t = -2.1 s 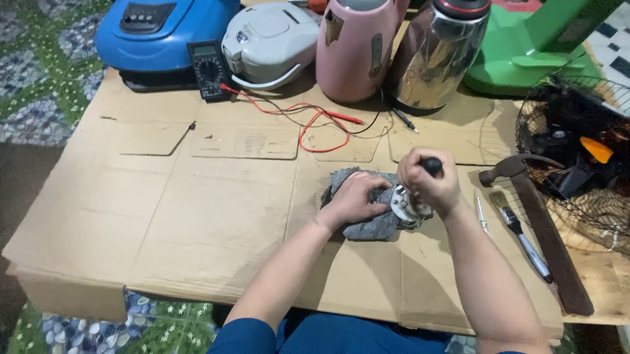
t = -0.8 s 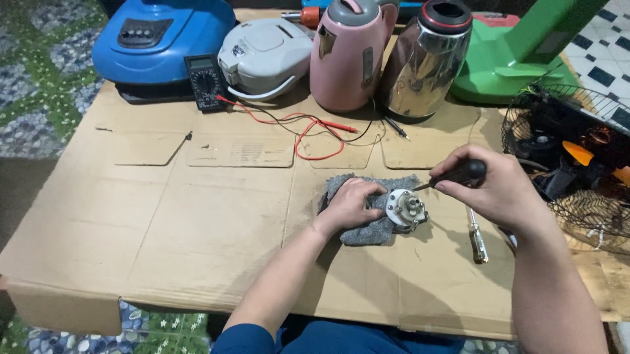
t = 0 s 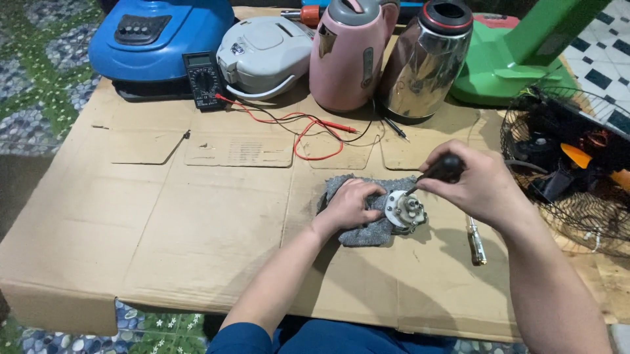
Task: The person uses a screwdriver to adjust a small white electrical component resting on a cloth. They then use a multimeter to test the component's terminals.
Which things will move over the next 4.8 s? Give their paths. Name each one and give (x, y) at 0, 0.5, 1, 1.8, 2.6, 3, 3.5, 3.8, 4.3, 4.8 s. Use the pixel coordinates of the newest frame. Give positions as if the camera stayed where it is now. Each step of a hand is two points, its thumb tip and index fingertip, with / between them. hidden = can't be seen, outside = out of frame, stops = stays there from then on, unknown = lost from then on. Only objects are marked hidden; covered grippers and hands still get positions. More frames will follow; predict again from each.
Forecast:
black-handled screwdriver: (431, 174) (441, 171) (438, 172) (440, 196) (436, 212) (450, 223) (453, 232) (474, 236) (466, 259) (463, 254)
left hand: (380, 215)/(384, 194) (381, 216)/(386, 196) (381, 219)/(385, 199) (381, 220)/(386, 202) (378, 219)/(384, 200) (377, 218)/(381, 200) (376, 222)/(381, 206) (377, 216)/(381, 200) (375, 219)/(378, 202) (376, 221)/(376, 205)
right hand: (418, 186)/(428, 167) (428, 170)/(441, 156) (426, 169)/(439, 156) (434, 209)/(425, 196) (429, 221)/(430, 206) (443, 233)/(449, 220) (450, 247)/(451, 237) (470, 246)/(475, 231) (464, 257)/(476, 257) (459, 252)/(472, 253)

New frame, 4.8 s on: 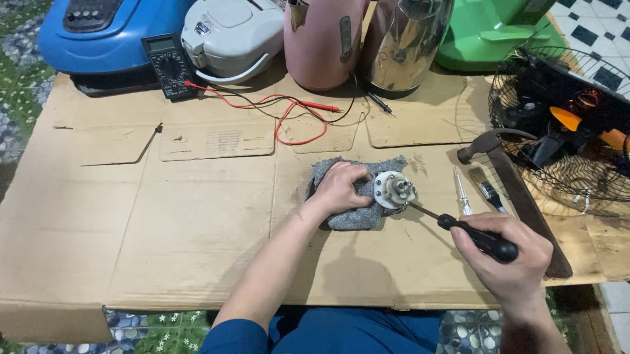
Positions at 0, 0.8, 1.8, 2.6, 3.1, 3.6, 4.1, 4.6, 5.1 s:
black-handled screwdriver: (460, 228) (473, 204) (461, 199) (462, 200) (463, 190) (448, 177) (474, 179) (427, 159) (411, 144)
right hand: (455, 226)/(469, 226) (465, 216)/(471, 200) (455, 210)/(459, 196) (454, 211)/(460, 195) (460, 202)/(450, 199) (427, 184)/(425, 182) (506, 163)/(512, 149) (410, 140)/(418, 139) (389, 131)/(394, 126)

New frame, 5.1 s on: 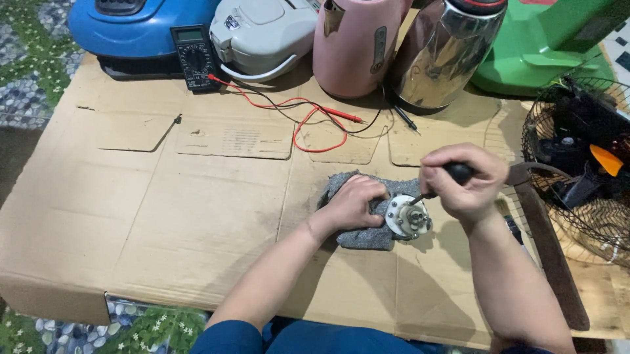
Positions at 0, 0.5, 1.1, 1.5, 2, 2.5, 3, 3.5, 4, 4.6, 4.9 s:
black-handled screwdriver: (441, 184) (444, 191) (448, 229) (409, 217) (393, 205) (443, 208) (473, 246) (450, 221) (463, 236) (453, 224) (424, 205)
left hand: (381, 220)/(383, 203) (384, 220)/(387, 204) (385, 221)/(386, 202) (383, 219)/(386, 201) (388, 216)/(386, 199) (386, 217)/(385, 199) (384, 214)/(387, 194) (383, 213)/(385, 193) (383, 215)/(383, 198) (386, 212)/(387, 191) (384, 210)/(385, 189)
right hand: (418, 166)/(424, 161) (447, 151)/(453, 155) (448, 227)/(446, 228) (413, 243)/(406, 234) (393, 228)/(392, 225) (452, 187)/(442, 191) (489, 255)/(468, 237) (440, 220)/(438, 218) (481, 226)/(475, 225) (465, 231)/(453, 222) (421, 204)/(417, 203)

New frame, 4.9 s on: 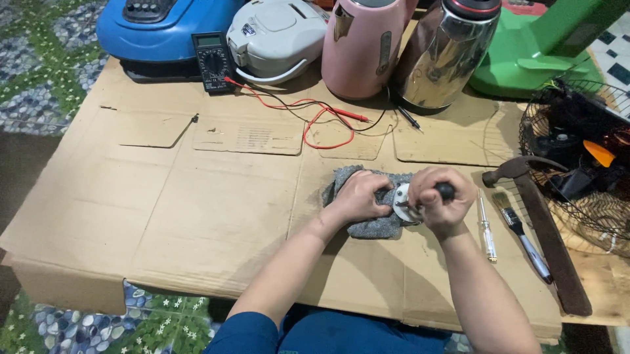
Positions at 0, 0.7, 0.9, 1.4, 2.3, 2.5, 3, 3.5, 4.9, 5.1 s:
black-handled screwdriver: (427, 197) (443, 205) (435, 197) (419, 176) (421, 174) (421, 169) (438, 174) (480, 195) (469, 216) (473, 215)
right hand: (424, 195)/(421, 197) (468, 194)/(457, 193) (430, 200)/(428, 190) (413, 173)/(409, 172) (421, 168)/(417, 174) (423, 155)/(418, 165) (463, 138)/(448, 154) (481, 155)/(485, 175) (448, 218)/(474, 206) (452, 213)/(472, 208)

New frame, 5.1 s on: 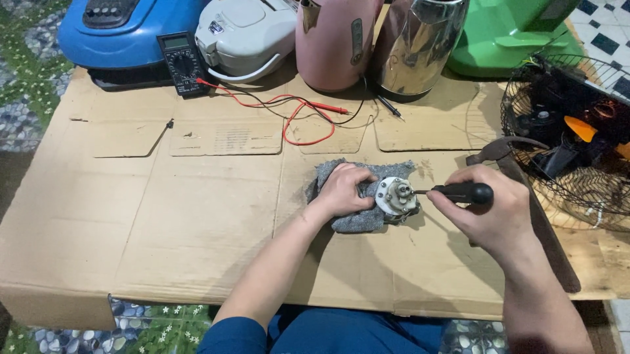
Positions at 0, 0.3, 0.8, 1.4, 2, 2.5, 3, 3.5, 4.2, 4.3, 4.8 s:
black-handled screwdriver: (452, 193) (443, 193) (467, 167) (445, 177) (439, 198) (434, 194) (421, 190) (426, 191) (428, 180) (428, 179) (423, 189)
right hand: (432, 192)/(450, 186) (419, 196)/(429, 196) (446, 152)/(458, 163) (432, 185)/(437, 171) (432, 199)/(423, 203) (420, 203)/(411, 201) (432, 190)/(404, 185) (416, 204)/(413, 185) (412, 181)/(422, 173) (411, 181)/(423, 173) (410, 197)/(405, 185)

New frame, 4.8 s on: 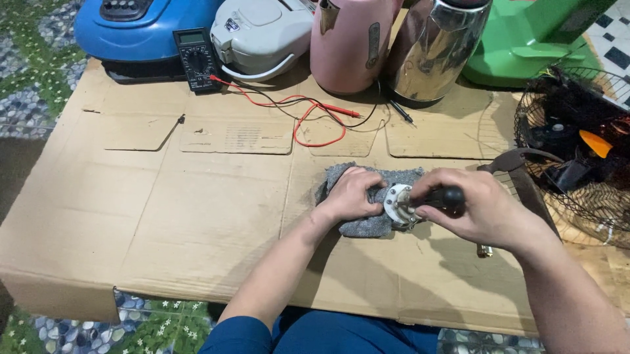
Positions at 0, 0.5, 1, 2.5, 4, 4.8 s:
black-handled screwdriver: (433, 200) (438, 221) (423, 209) (432, 179) (439, 181) (418, 194)
right hand: (419, 207)/(414, 195) (414, 221)/(418, 216) (411, 216)/(412, 206) (420, 181)/(425, 168) (432, 193)/(435, 173) (409, 208)/(410, 189)

